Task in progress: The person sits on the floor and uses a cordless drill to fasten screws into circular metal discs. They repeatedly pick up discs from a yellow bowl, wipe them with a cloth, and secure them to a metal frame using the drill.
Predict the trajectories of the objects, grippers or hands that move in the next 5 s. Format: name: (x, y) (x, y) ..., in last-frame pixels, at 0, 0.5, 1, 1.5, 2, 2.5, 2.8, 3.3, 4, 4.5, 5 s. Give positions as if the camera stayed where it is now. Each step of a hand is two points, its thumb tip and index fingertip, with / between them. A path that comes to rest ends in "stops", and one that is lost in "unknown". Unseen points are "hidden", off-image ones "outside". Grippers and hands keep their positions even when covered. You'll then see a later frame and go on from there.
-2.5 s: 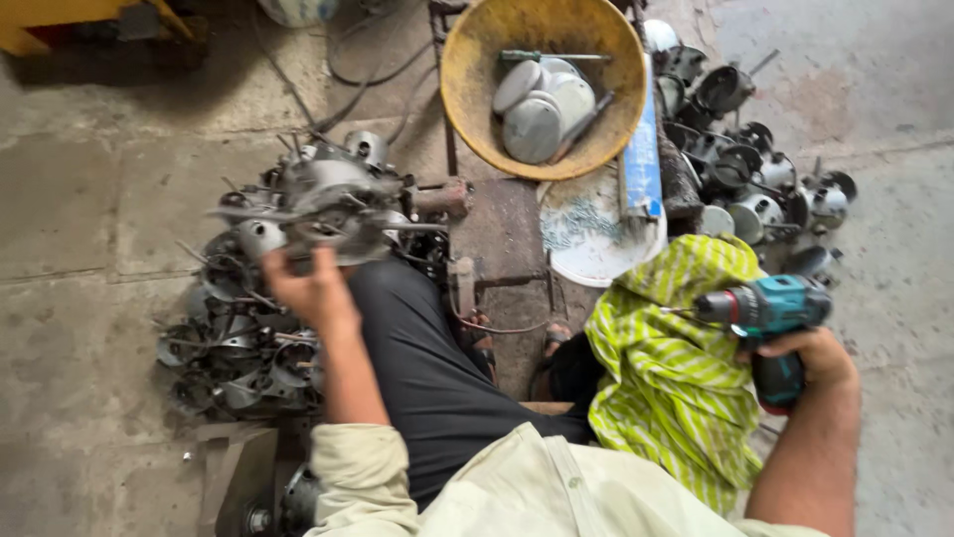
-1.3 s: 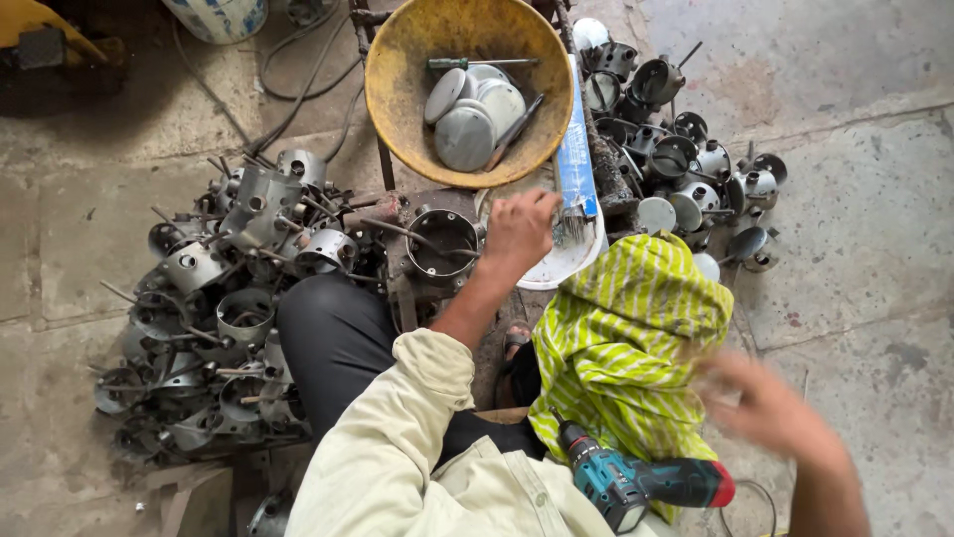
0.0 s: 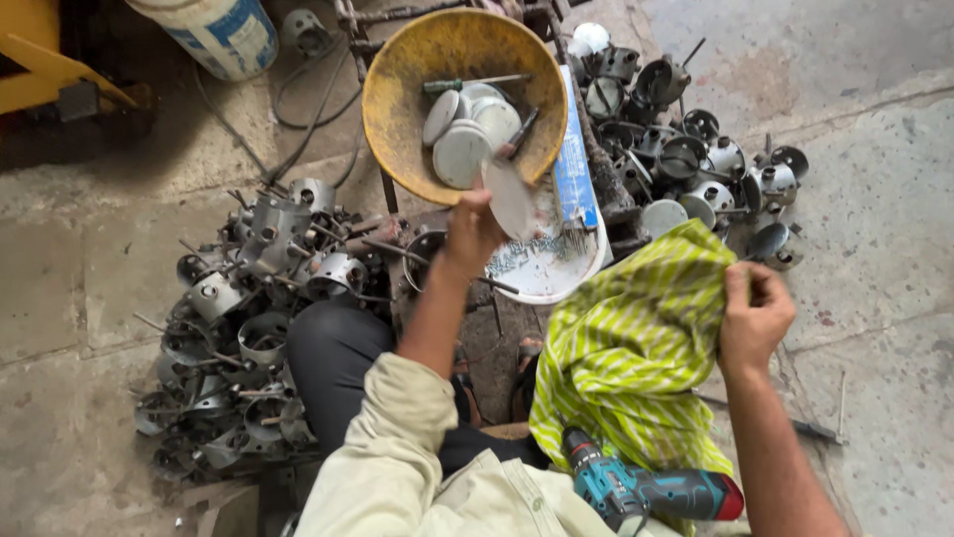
green striped cloth: (638, 351) (624, 383) (622, 371) (607, 376) (613, 360) (609, 360) (615, 360) (569, 379) stops
round metal disc: (508, 198) (552, 254) (551, 264) (561, 259) (586, 266) (612, 270) (485, 258) (441, 256) (432, 259) (425, 265) (425, 265)
left hand: (491, 199)/(507, 162) (527, 233)/(588, 231) (533, 241)/(589, 241) (530, 239)/(573, 224) (573, 243)/(585, 236) (611, 267)/(622, 257) (471, 238)/(463, 213) (451, 238)/(451, 222) (468, 286)/(406, 224) (499, 314)/(470, 302) (584, 403)/(598, 405)
right hand: (734, 270)/(736, 269) (586, 315)/(562, 284) (573, 308)/(547, 275) (586, 285)/(583, 240) (635, 247)/(632, 217) (657, 234)/(653, 221) (718, 280)/(741, 268) (545, 249)/(531, 240) (528, 248)/(526, 247) (586, 364)/(574, 354) (592, 419)/(598, 396)

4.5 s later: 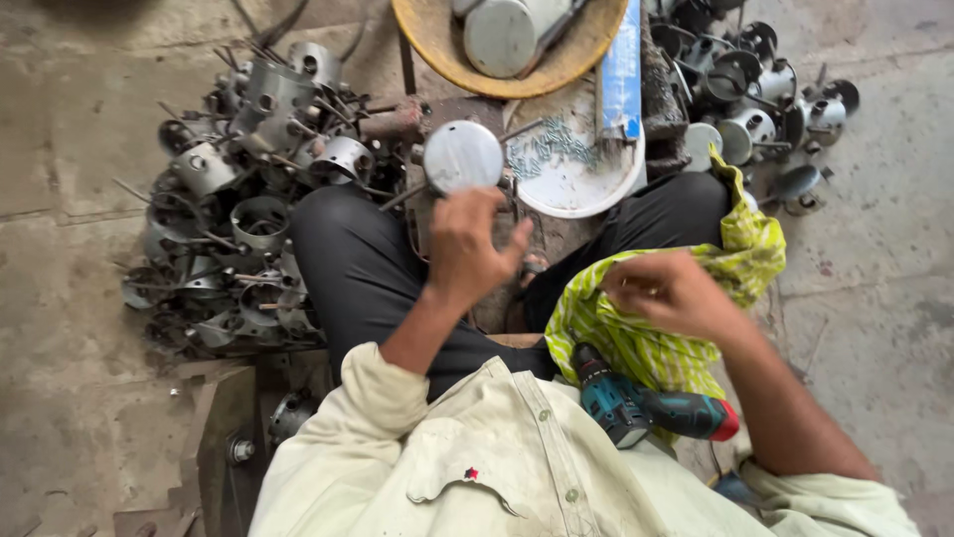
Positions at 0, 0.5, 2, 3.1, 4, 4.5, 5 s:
teal cordless drill: (614, 403) (614, 403) (598, 289) (632, 291) (592, 266) (558, 224) (559, 200)
cylindrical metal housing with rods: (464, 173) (464, 173) (464, 173) (474, 168) (491, 167) stops
round metal disc: (464, 158) (464, 158) (464, 158) (470, 154) (494, 173) stops
small silver screw: hidden hidden (494, 219) (562, 189) (523, 165) (492, 153) (489, 150)
left hand: (530, 230)/(500, 214) (602, 332)/(616, 336) (480, 211)/(490, 209) (488, 189)/(434, 106) (488, 219)/(473, 131) stops
right hand: (617, 293)/(606, 283) (611, 349)/(621, 327) (554, 334)/(543, 299) (581, 312)/(582, 282) (561, 286)/(569, 259) (540, 261)/(556, 216) (557, 243)/(561, 196)

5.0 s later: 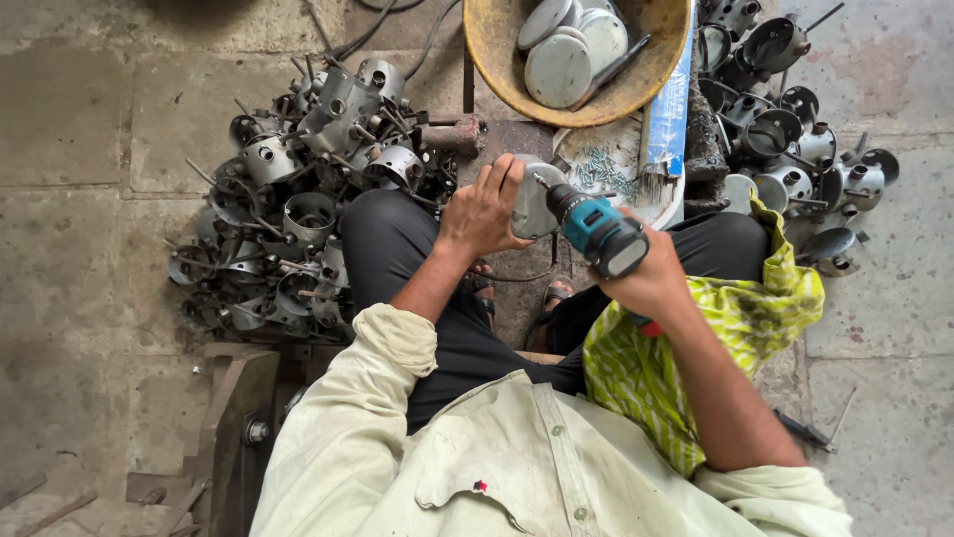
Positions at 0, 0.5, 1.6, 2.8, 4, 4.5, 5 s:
teal cordless drill: (599, 231) (608, 166) (620, 192) (608, 217) (561, 90) (557, 89) (548, 90)
round metal disc: (535, 200) (534, 191) (524, 182) (533, 196) (527, 169) stops
small silver screw: (537, 178) (536, 157) (553, 158) (540, 173) (519, 139) stops
left hand: (528, 243)/(517, 159) (533, 235)/(510, 153) (533, 193)/(498, 154) (544, 212)/(515, 158) (532, 180)/(508, 127) stops
right hand: (592, 273)/(600, 228) (617, 209)/(612, 174) (615, 232)/(616, 199) (601, 254)/(605, 209) (599, 136)/(588, 116) (596, 134)/(584, 111) (593, 133)/(578, 105)

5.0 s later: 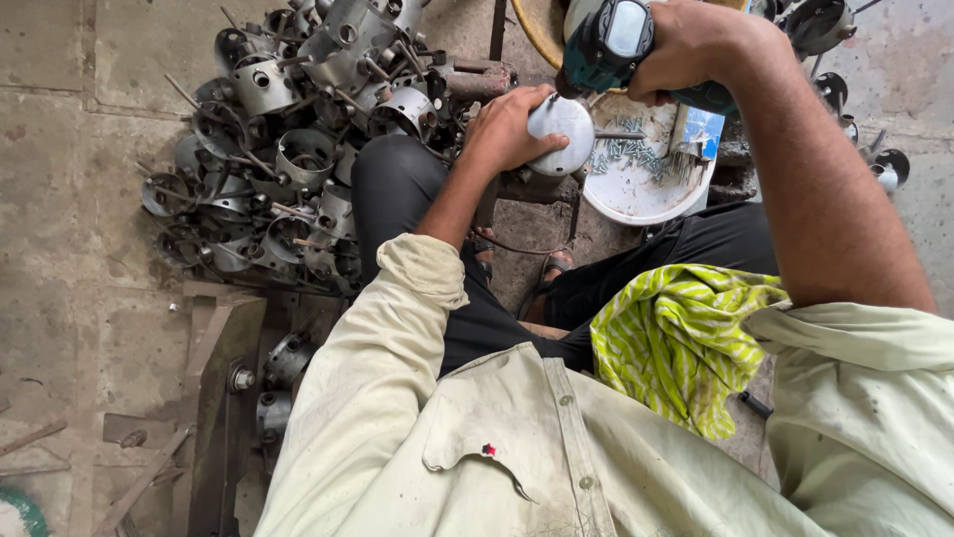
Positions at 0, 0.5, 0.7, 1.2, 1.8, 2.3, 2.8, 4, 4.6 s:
teal cordless drill: (607, 45) (601, 47) (619, 43) (867, 172) (850, 162) (776, 238) (639, 255) (733, 260) (677, 281)
cylindrical metal housing with rods: (558, 151) (560, 153) (558, 150) (565, 156) (565, 156) (565, 156) (565, 156) (566, 153) (576, 170)
round metal disc: (559, 136) (561, 138) (559, 136) (564, 141) (564, 141) (564, 141) (564, 141) (565, 138) (575, 156)
small silver screw: hidden hidden hidden hidden hidden (609, 172) (573, 162) (643, 135) (613, 194)
left hand: (566, 146)/(544, 86) (567, 145)/(544, 85) (566, 144)/(544, 86) (633, 194)/(647, 177) (649, 178)/(653, 177) (601, 163)/(592, 161) (562, 150)/(567, 147) (568, 173)/(540, 88) (569, 211)/(555, 117)
right hand: (650, 102)/(636, 66) (647, 94)/(638, 58) (649, 97)/(654, 64) (784, 200)/(774, 171) (784, 191)/(777, 168) (700, 265)/(711, 237) (590, 292)/(588, 260) (680, 281)/(694, 243) (663, 308)/(677, 255)

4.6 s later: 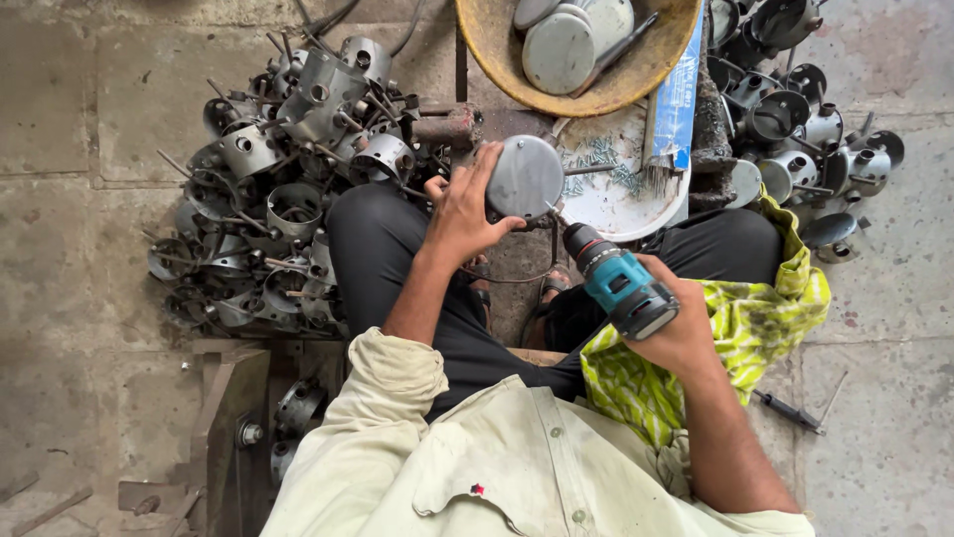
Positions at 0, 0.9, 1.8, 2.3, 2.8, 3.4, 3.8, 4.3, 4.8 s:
teal cordless drill: (625, 288) (600, 288) (599, 254) (600, 226) (586, 211) (573, 174) (566, 168) (560, 175) (585, 162)
small silver screw: (553, 210) (534, 219) (528, 201) (526, 200) (522, 200) hidden hidden hidden hidden
left hand: (523, 229)/(494, 143) (526, 227)/(499, 144) (522, 211)/(485, 133) stops
right hand: (615, 316)/(621, 263) (603, 315)/(602, 265) (602, 280)/(599, 232) (624, 261)/(605, 203) (628, 235)/(588, 174) (616, 202)/(607, 177) (610, 193)/(604, 166) (603, 200)/(597, 179) (623, 190)/(609, 158)

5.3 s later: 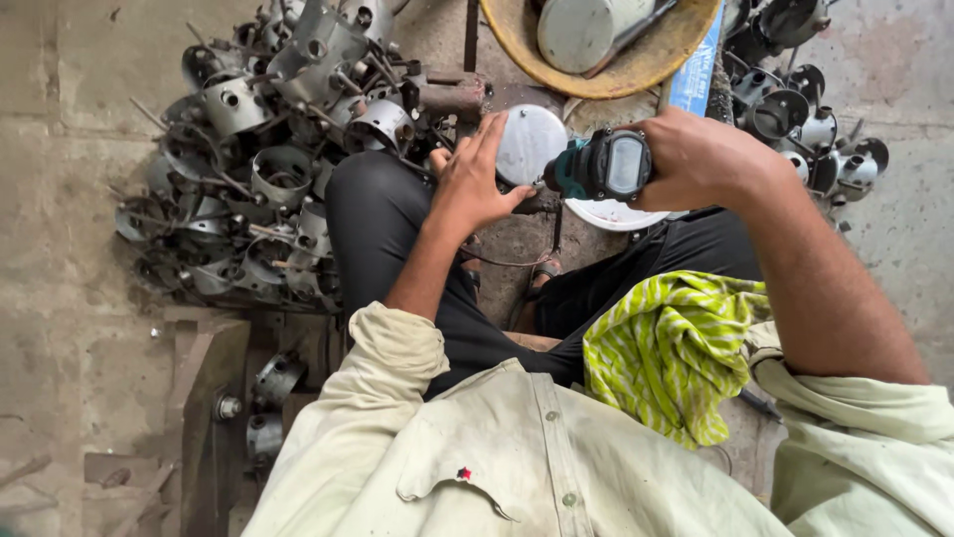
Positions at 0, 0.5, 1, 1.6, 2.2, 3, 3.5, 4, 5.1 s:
teal cordless drill: (604, 166) (603, 168) (602, 160) (562, 156) (571, 168) (567, 162) (567, 173) (565, 173) (613, 140)
right hand: (645, 198)/(632, 162) (643, 203)/(616, 151) (637, 198)/(646, 162) (614, 183)/(606, 154) (616, 191)/(600, 157) (613, 179)/(597, 151) (613, 187)/(565, 147) (625, 174)/(619, 155) (611, 184)/(607, 150)

